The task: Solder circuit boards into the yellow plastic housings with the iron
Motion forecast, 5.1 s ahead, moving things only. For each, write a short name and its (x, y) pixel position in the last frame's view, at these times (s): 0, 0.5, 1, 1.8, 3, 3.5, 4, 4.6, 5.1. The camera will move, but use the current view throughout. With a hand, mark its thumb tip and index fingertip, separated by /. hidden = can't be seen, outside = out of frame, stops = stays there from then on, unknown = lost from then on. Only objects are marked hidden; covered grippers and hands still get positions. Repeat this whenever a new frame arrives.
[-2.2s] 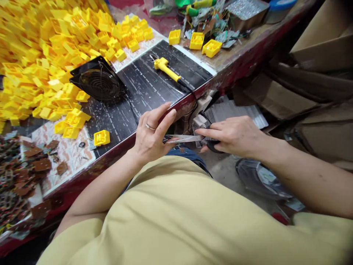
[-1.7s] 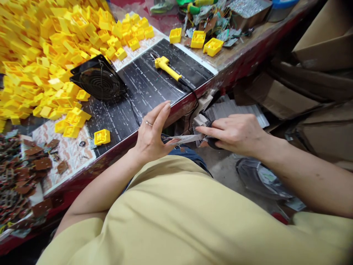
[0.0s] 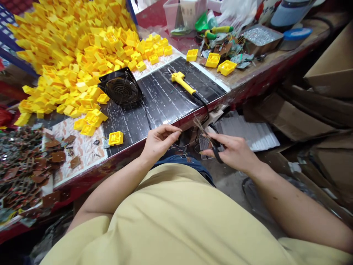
black-handled scissors: (206, 135) (196, 146) (196, 148) (197, 143) (192, 147) (194, 141) (186, 143) (187, 146) (198, 137)
left hand: (184, 133)/(181, 134) (184, 141)/(179, 143) (177, 146)/(182, 146) (187, 141)/(181, 144) (188, 143)/(182, 146) (187, 139)/(182, 143) (183, 139)/(176, 142) (183, 141)/(176, 143) (183, 140)/(179, 142)
right hand: (203, 151)/(202, 135) (192, 160)/(191, 140) (195, 160)/(192, 144) (193, 159)/(192, 140) (187, 161)/(187, 142) (188, 160)/(189, 140) (181, 158)/(184, 139) (182, 159)/(184, 140) (190, 155)/(193, 135)

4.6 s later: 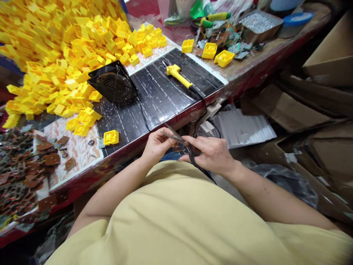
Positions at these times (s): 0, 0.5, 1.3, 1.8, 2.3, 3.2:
black-handled scissors: (184, 143) (196, 133) (193, 147) (193, 148) (189, 142) (186, 144)
left hand: (180, 138)/(173, 140) (180, 137)/(176, 139) (174, 144)/(178, 147) (175, 143)/(179, 146) (182, 139)/(176, 142) (182, 138)/(177, 143)
right hand: (180, 156)/(181, 137) (187, 152)/(191, 131) (190, 160)/(188, 142) (190, 161)/(189, 144) (186, 158)/(187, 136) (184, 157)/(184, 139)

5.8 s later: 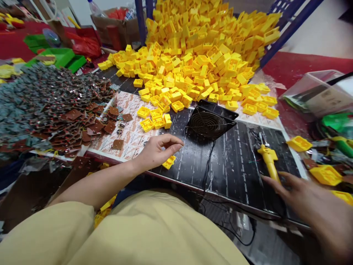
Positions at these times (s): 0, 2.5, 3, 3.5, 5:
yellow soldering iron: (269, 160) (274, 160) (241, 167) (191, 183) hidden
left hand: (184, 148)/(183, 149) (160, 143)/(158, 147) (158, 155)/(160, 159) (157, 160)/(159, 162) (159, 160)/(156, 161)
right hand: (268, 177)/(283, 184) (294, 157)/(267, 159) (242, 173)/(250, 168) (196, 194)/(201, 194) unknown

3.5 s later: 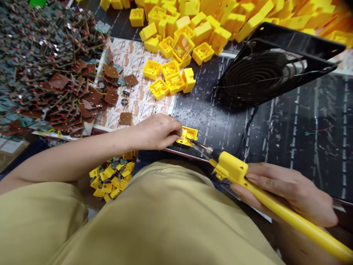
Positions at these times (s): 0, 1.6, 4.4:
yellow soldering iron: (240, 175) hidden (222, 123)
left hand: (174, 135)/(176, 138) (176, 135)/(172, 136) (134, 113)/(118, 110)

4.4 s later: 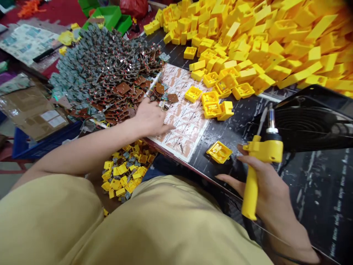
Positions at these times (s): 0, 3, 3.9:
yellow soldering iron: (260, 158) (274, 216) (271, 213)
yellow plastic housing: (219, 152) (223, 161) (223, 161)
left hand: (170, 124)/(157, 118) (212, 155)/(205, 155) (212, 156)/(206, 155)
right hand: (218, 173)/(235, 156) (272, 233)/(283, 234) (269, 221)/(279, 225)

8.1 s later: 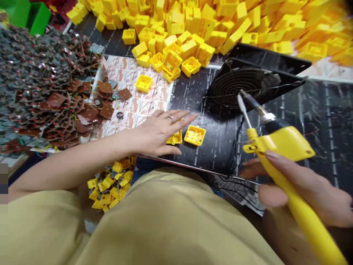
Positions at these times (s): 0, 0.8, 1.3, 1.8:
yellow soldering iron: (276, 153) (227, 133) (211, 137) (230, 128)
yellow plastic housing: (174, 137) (187, 140) stops
yellow plastic housing: hidden (170, 126) (167, 136) (172, 136)
small circuit board: (115, 95) (115, 95) (115, 95) (118, 84)
left hand: (178, 151)/(194, 119) (175, 151)/(183, 121) (165, 141)/(179, 122) (124, 82)/(120, 83)
right hand: (245, 177)/(250, 156) (198, 158)/(206, 139) (194, 155)/(194, 139) (201, 151)/(211, 131)

